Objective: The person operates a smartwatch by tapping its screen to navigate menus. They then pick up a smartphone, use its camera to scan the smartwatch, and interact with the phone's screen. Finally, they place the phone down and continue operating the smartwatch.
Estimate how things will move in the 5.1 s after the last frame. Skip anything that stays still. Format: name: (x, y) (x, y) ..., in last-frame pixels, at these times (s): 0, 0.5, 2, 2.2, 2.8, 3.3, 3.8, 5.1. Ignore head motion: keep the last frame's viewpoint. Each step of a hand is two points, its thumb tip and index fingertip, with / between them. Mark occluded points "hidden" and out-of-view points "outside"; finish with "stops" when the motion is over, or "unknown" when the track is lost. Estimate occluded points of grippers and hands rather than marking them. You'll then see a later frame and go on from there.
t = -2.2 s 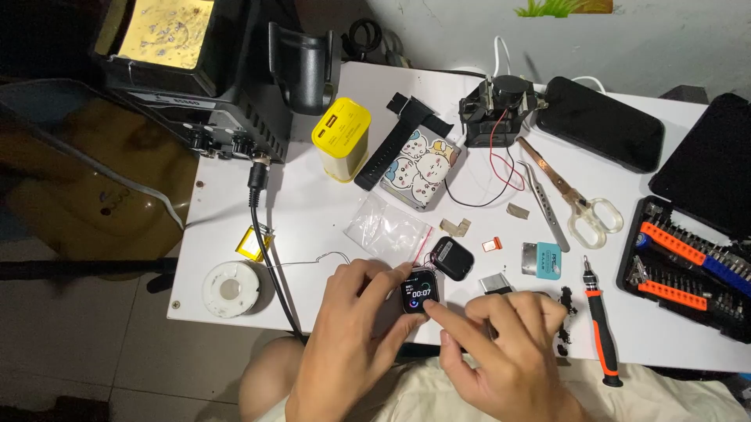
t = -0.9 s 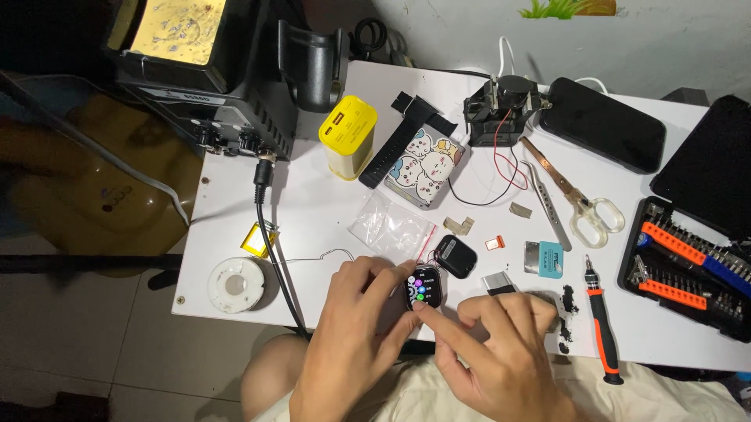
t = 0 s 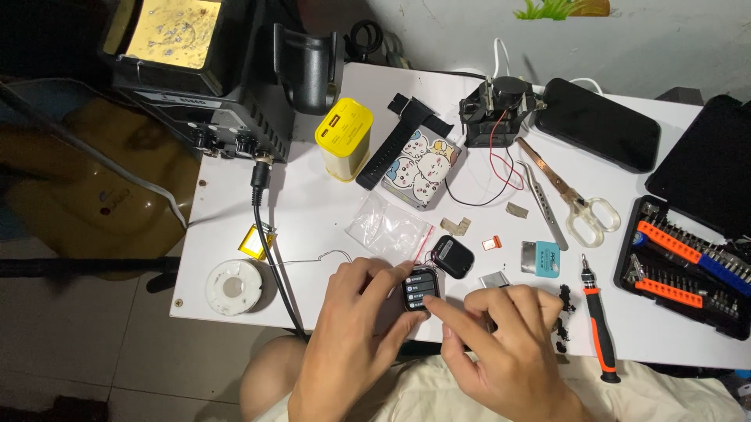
right hand: (453, 311)/(428, 299) (446, 313)/(428, 287) (448, 314)/(430, 295) (449, 307)/(429, 283) (463, 308)/(445, 282) (467, 308)/(450, 288) (447, 319)/(431, 283) (456, 312)/(429, 292)

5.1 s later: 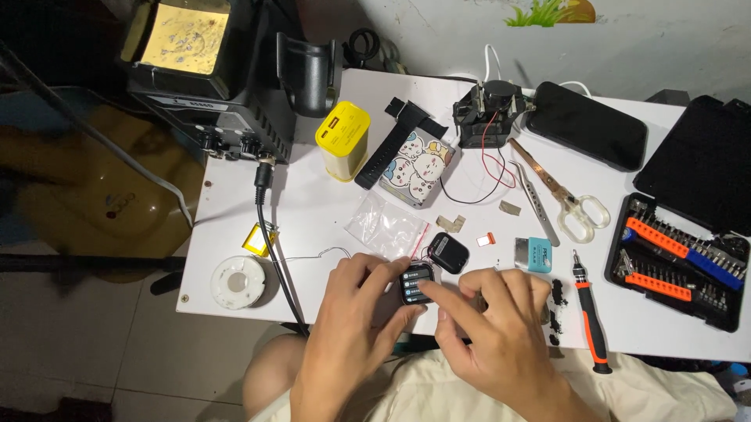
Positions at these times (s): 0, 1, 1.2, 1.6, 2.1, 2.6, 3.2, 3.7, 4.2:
right hand: (449, 305)/(423, 285) (434, 318)/(409, 282) (442, 316)/(417, 280) (445, 312)/(415, 284) (450, 316)/(421, 302) (451, 303)/(427, 269) (468, 306)/(430, 285) (475, 312)/(449, 293) (482, 333)/(458, 324)

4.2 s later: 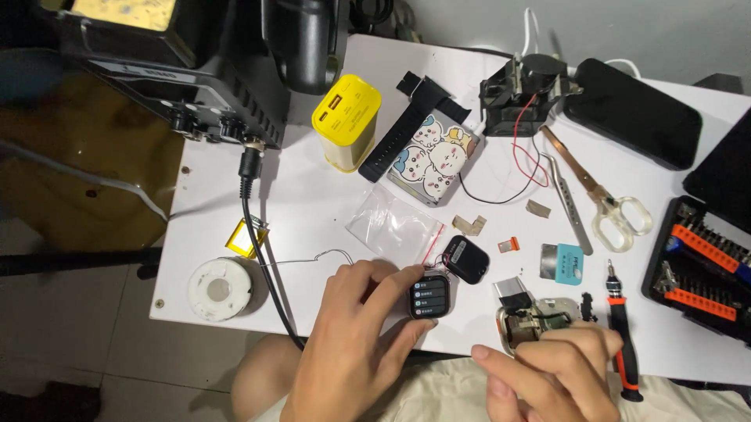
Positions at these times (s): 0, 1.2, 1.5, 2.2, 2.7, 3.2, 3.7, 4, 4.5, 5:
black smartphone: (632, 114) (632, 114) (632, 114) (632, 114) (632, 114) (632, 114) (653, 78) outside outside hidden
black charging cable: hidden hidden hidden hidden hidden hidden (549, 61) outside outside (471, 129)
smartwatch display unit: (429, 295) (431, 298) (431, 298) (431, 300) (432, 291) (428, 275) (437, 287) (441, 299) (446, 338) (446, 338)
left hand: (427, 318)/(422, 272) (430, 322)/(424, 272) (431, 323)/(425, 270) (431, 324)/(426, 271) (434, 324)/(422, 266) (430, 302)/(417, 235) (433, 315)/(423, 238) (439, 319)/(424, 243) (414, 330)/(416, 271) (484, 111)/(651, 43)
right hand: (506, 362)/(477, 349) (463, 321)/(441, 300) (466, 313)/(441, 290) (488, 317)/(453, 292) (694, 215)/(705, 159) (648, 149)/(672, 47) (664, 137)/(669, 39) (704, 40)/outside outside unknown

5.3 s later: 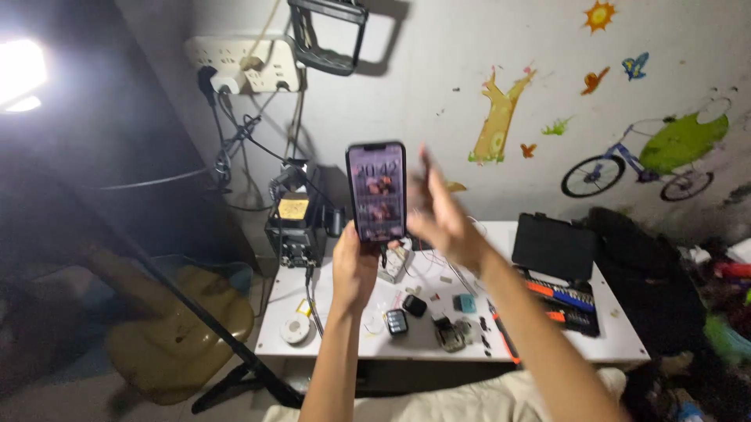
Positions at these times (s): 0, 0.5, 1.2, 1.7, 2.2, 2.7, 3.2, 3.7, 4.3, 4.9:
black smartphone: (378, 191) (380, 223) (378, 225) (381, 237) (381, 238) (382, 239) (376, 239) (349, 237) (369, 245) (334, 256)
black charging cable: (378, 246) (377, 282) (382, 291) (385, 299) (385, 299) (385, 299) (392, 301) (389, 287) (389, 302) (401, 280)
left hand: (350, 227)/(374, 216) (352, 261)/(377, 246) (353, 258)/(369, 238) (363, 265)/(374, 239) (365, 268)/(375, 240) (368, 269)/(374, 242) (368, 270)/(373, 242) (353, 269)/(349, 240) (366, 274)/(363, 244) (359, 285)/(332, 255)
right hand: (410, 218)/(423, 147) (375, 277)/(376, 222) (380, 254)/(387, 211) (387, 264)/(393, 224) (387, 269)/(387, 231) (392, 269)/(388, 234) (395, 255)/(382, 219) (372, 243)/(354, 212) (391, 264)/(372, 233) (354, 255)/(311, 228)

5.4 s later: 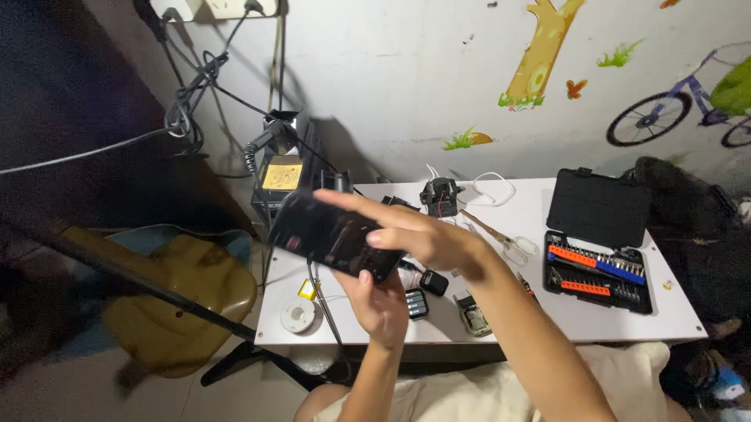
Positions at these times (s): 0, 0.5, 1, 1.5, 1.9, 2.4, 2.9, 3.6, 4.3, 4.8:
black smartphone: (338, 238) (394, 228) (415, 230) (437, 241) (377, 221) (309, 214) (265, 235) (360, 238) (343, 231) (343, 231)
black charging cable: (412, 266) hidden hidden hidden (395, 293) (374, 262) (397, 219) (422, 172) (407, 172) (407, 172)
left hand: (359, 269)/(327, 231) (397, 265)/(391, 227) (400, 271)/(405, 235) (422, 283)/(437, 246) (354, 256)/(370, 213) (306, 258)/(308, 215) (262, 284)/(271, 234) (344, 272)/(349, 224) (327, 265)/(331, 218) (326, 265)/(331, 217)
right hand: (370, 252)/(315, 205) (413, 254)/(390, 207) (430, 262)/(409, 225) (432, 220)/(449, 179) (442, 225)/(423, 189) (369, 258)/(373, 277) (443, 187)/(439, 206) (469, 187)/(471, 183) (429, 316)/(430, 311) (421, 317)/(415, 304)

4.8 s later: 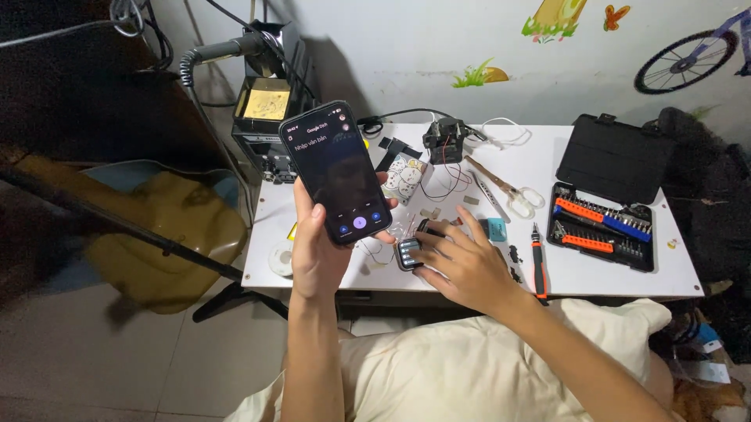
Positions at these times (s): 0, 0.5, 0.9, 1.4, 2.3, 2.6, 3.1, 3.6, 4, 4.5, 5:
black smartphone: (336, 172) (335, 172) (350, 175) (448, 228) (444, 281) (471, 292) (482, 297) (472, 299) (487, 311) (486, 316) (487, 318)
left hand: (316, 209)/(323, 156) (317, 209)/(322, 155) (329, 208)/(336, 153) (416, 254)/(434, 208) (423, 313)/(432, 262) (455, 318)/(449, 262) (468, 324)/(468, 277) (457, 329)/(460, 274) (473, 346)/(473, 285) (472, 351)/(469, 283) (473, 353)/(473, 286)
right hand: (415, 268)/(410, 255) (414, 267)/(411, 259) (411, 265)/(409, 249) (486, 279)/(479, 202) (485, 328)/(465, 242) (497, 282)/(497, 216) (515, 268)/(492, 233) (508, 283)/(492, 224) (513, 286)/(500, 243) (500, 319)/(505, 240) (499, 326)/(507, 239)

